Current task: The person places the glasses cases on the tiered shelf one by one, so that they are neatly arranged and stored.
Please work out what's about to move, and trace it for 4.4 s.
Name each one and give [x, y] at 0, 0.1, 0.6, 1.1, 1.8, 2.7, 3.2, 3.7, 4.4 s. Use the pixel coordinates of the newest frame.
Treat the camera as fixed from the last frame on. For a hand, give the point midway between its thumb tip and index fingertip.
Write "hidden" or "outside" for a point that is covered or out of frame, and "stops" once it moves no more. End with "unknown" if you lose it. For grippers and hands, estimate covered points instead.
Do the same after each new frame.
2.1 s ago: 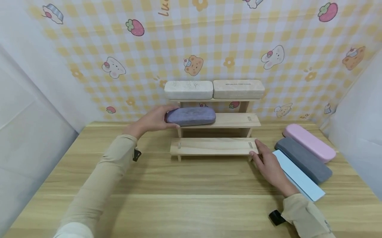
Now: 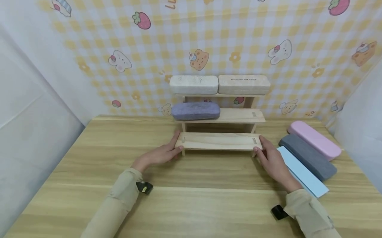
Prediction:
right hand: [257, 142] [256, 142] [256, 142] [256, 142] [256, 141] [268, 146] [322, 149] [338, 143] [336, 151]

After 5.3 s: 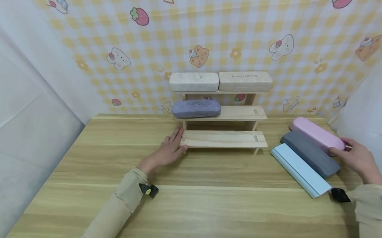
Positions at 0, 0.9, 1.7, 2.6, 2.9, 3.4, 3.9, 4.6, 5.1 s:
pink glasses case: [318, 134] [318, 134] [321, 133] [323, 124] [315, 120] [283, 114] [271, 109] [257, 108] [253, 108]
right hand: [339, 145] [336, 145] [339, 143] [342, 132] [334, 127] [302, 119] [288, 114] [275, 108] [270, 109]

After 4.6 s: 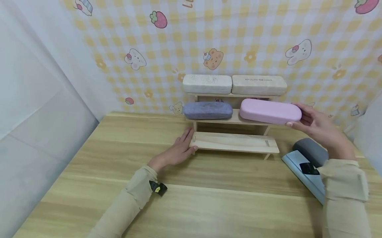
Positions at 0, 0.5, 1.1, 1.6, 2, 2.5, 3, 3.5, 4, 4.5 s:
pink glasses case: [270, 112] [266, 112] [263, 112] stops
right hand: [289, 113] [284, 113] [280, 112] [278, 112] [288, 107] [314, 114] [341, 138] [334, 161] [317, 170] [313, 175]

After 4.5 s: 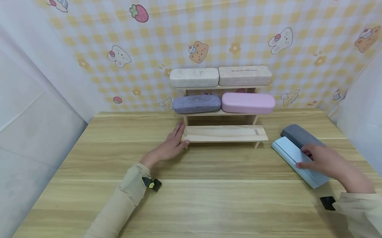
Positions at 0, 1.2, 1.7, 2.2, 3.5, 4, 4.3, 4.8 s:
dark gray glasses case: [306, 139] [306, 139] [306, 139] hidden [315, 134] [298, 135] [281, 138] [248, 138]

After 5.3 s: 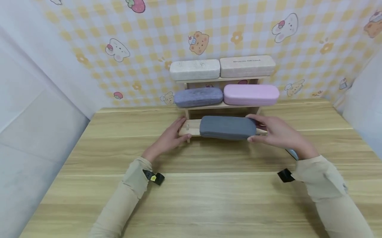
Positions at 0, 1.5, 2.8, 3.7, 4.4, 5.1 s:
dark gray glasses case: [228, 128] [206, 125] [203, 124] stops
light blue glasses case: [292, 153] [292, 153] [292, 153] [292, 153] [304, 150] [303, 150]
right hand: [246, 127] [223, 122] [219, 122] [294, 133] [312, 159] [314, 162]

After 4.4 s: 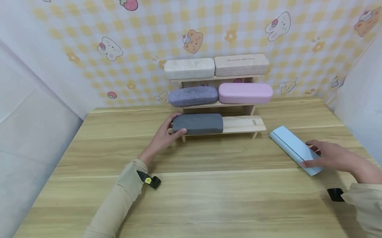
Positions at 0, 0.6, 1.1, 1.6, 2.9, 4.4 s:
light blue glasses case: [296, 149] [295, 149] [297, 149] [299, 149] [290, 132] [266, 127]

